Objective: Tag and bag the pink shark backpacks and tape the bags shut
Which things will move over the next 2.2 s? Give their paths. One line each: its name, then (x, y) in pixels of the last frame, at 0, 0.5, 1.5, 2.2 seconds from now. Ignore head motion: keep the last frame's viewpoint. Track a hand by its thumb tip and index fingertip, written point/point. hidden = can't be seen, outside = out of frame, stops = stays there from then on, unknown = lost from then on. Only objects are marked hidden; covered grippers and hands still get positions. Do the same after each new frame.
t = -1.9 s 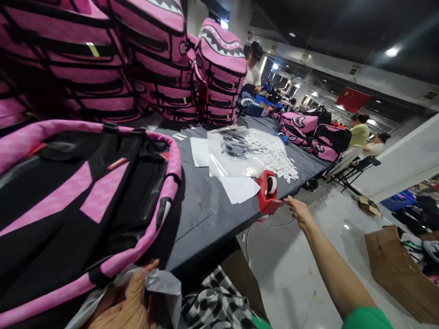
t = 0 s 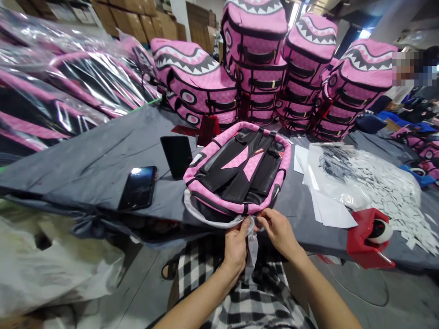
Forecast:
pink shark backpack: (239, 170) (242, 169) (258, 202) (260, 185)
white tissue wrapping sheet: (246, 228) (249, 227) (296, 269) hidden
right hand: (259, 217)/(257, 222) (253, 219)/(255, 215) (310, 259)/(301, 249) (322, 182)/(324, 185)

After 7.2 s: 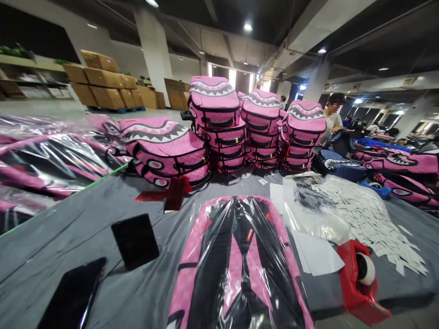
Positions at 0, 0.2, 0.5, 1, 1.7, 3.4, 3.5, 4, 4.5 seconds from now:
pink shark backpack: (239, 270) (244, 243) (242, 219) (246, 223) stops
clear plastic bag: (239, 265) (243, 257) (235, 243) (233, 240) (233, 240) (250, 244) (247, 244) (238, 250) (244, 253)
white tissue wrapping sheet: hidden outside outside (285, 290) outside (247, 291) stops
left hand: (209, 255)/(204, 242) (206, 298)/(204, 286) (166, 302)/(175, 316) (283, 315)/(285, 308) outside outside/(302, 320) (225, 323)/(231, 316) outside outside

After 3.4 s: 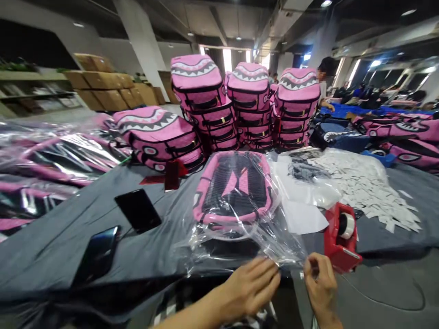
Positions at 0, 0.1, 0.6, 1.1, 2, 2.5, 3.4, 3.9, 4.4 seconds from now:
clear plastic bag: (237, 210) (236, 211) (228, 217) (233, 219) (234, 215) (232, 210) (231, 207) (232, 204) (227, 206)
left hand: (267, 269)/(276, 262) (205, 263)/(208, 256) (153, 281)/(144, 303) (136, 274)/(146, 284) (135, 290)/(153, 283) (149, 252)/(157, 258) (209, 240)/(206, 246) (216, 226)/(211, 237) (216, 228)/(210, 238)
right hand: (308, 258)/(305, 259) (305, 267)/(305, 268) (313, 277)/(312, 278) (306, 254)/(305, 261) (304, 274)/(301, 270) (303, 234)/(300, 240) (299, 229)/(296, 234) (292, 217)/(293, 223) (363, 244)/(364, 252)

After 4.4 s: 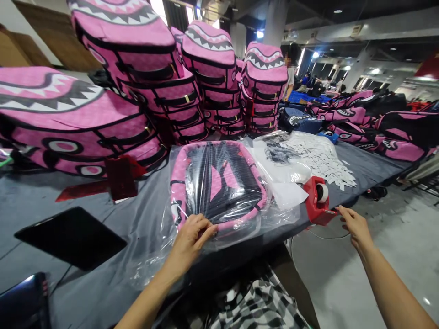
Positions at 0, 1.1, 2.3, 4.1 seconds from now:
left hand: (219, 224)/(212, 237) (219, 225)/(211, 237) (217, 222)/(211, 236) (190, 229)/(190, 236)
right hand: (339, 204)/(337, 209) (310, 212)/(316, 225) (249, 205)/(255, 202) (315, 219)/(324, 229)

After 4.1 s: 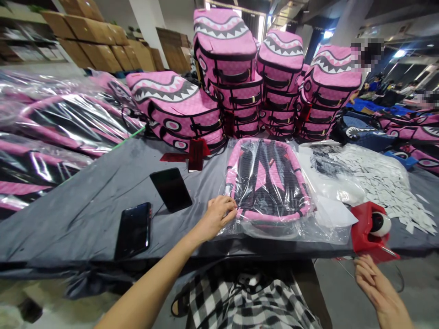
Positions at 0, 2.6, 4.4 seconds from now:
pink shark backpack: (173, 98) (173, 98) (261, 179)
left hand: (237, 211)/(235, 217) outside unknown

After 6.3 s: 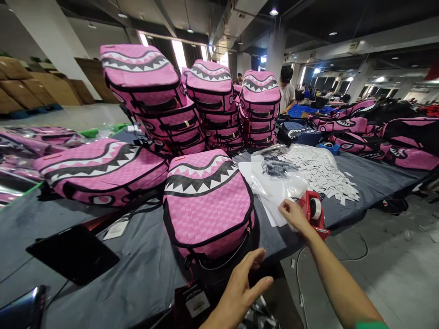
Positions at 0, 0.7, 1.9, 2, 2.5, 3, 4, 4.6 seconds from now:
pink shark backpack: (208, 203) (208, 203) (208, 203) (208, 203) (208, 203) (209, 204) (202, 188) (205, 185)
white tissue wrapping sheet: (278, 206) (221, 310) (221, 288) (220, 275) (237, 250) (225, 263) (202, 237) (176, 172)
left hand: (268, 278)/(264, 249) (216, 289)/(223, 291) (222, 269)/(226, 265) (218, 271)/(225, 268) (221, 267)/(228, 260) (218, 270)/(224, 263) (190, 240)/(192, 235) (182, 203)/(158, 196)
right hand: (279, 208)/(280, 212) (242, 274)/(247, 270) (252, 255)/(259, 256) (256, 243)/(262, 249) (263, 223)/(264, 228) (246, 248)/(239, 248) (237, 218)/(241, 212) (235, 168)/(232, 161)

